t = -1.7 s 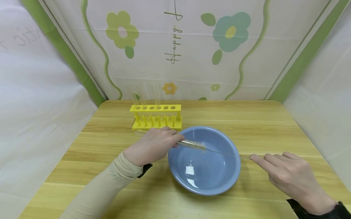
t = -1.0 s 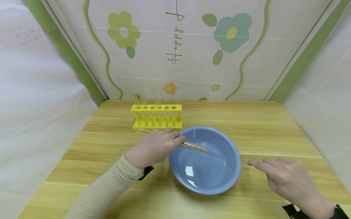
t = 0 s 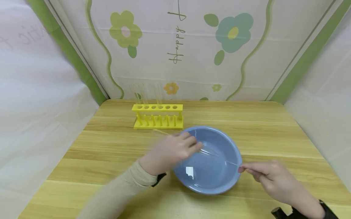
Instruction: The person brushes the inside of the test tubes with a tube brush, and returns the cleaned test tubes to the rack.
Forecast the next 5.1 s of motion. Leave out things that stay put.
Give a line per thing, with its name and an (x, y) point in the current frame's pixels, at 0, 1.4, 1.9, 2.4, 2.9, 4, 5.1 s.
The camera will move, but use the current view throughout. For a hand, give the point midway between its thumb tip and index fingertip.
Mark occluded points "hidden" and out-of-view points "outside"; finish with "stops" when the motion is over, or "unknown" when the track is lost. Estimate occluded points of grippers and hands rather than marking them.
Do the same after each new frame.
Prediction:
clear glass test tube: (185, 143) (182, 140) (183, 143) (177, 141) (172, 140) (169, 138) (167, 139)
wire-handled tube brush: (215, 157) (191, 146) (191, 146) (193, 147) (201, 149) (216, 153) (223, 156)
left hand: (195, 144) (198, 142) (192, 143) (187, 146) (182, 145) (179, 146) (177, 146)
right hand: (243, 170) (226, 171) (224, 163) (239, 160) (248, 158) (266, 160) (273, 164)

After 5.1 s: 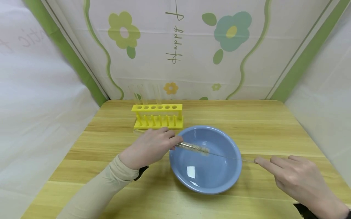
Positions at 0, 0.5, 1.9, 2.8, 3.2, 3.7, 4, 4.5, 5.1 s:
clear glass test tube: (166, 139) (165, 140) (163, 139) (187, 155) (185, 153) (181, 150) (179, 149) (177, 147) (174, 146)
wire-handled tube brush: (222, 156) (219, 159) (215, 160) (198, 159) (193, 156) (188, 152) (185, 151) (185, 149) (188, 150)
left hand: (176, 146) (175, 143) (174, 140) (194, 155) (196, 152) (194, 149) (191, 147) (188, 148) (185, 152)
right hand: (272, 163) (265, 169) (253, 173) (235, 178) (228, 179) (221, 174) (218, 167) (221, 158) (228, 158)

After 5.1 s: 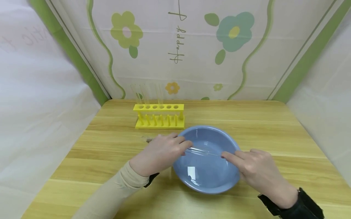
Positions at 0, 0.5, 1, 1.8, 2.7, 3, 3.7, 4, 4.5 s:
clear glass test tube: (175, 145) (171, 143) (168, 142) (166, 138) (153, 132) (150, 128) (159, 124) (158, 122) (163, 91)
wire-handled tube brush: (190, 150) (198, 150) (206, 151) (215, 152) (228, 153) (242, 159) (240, 160) stops
left hand: (187, 152) (182, 149) (181, 148) (178, 146) (169, 139) (162, 134) (168, 137) (170, 132) (173, 91)
right hand: (230, 158) (243, 158) (252, 157) (261, 157) (280, 162) (294, 167) (291, 169) (291, 169) (287, 168)

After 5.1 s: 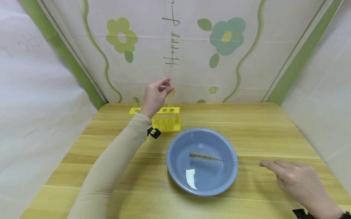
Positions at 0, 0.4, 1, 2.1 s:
clear glass test tube: (168, 88) (169, 94) (170, 106) (169, 107)
wire-handled tube brush: (231, 162) (229, 161) (226, 161) (216, 158)
left hand: (173, 83) (172, 87) (173, 96) (170, 101)
right hand: (275, 167) (271, 166) (266, 163) (245, 161)

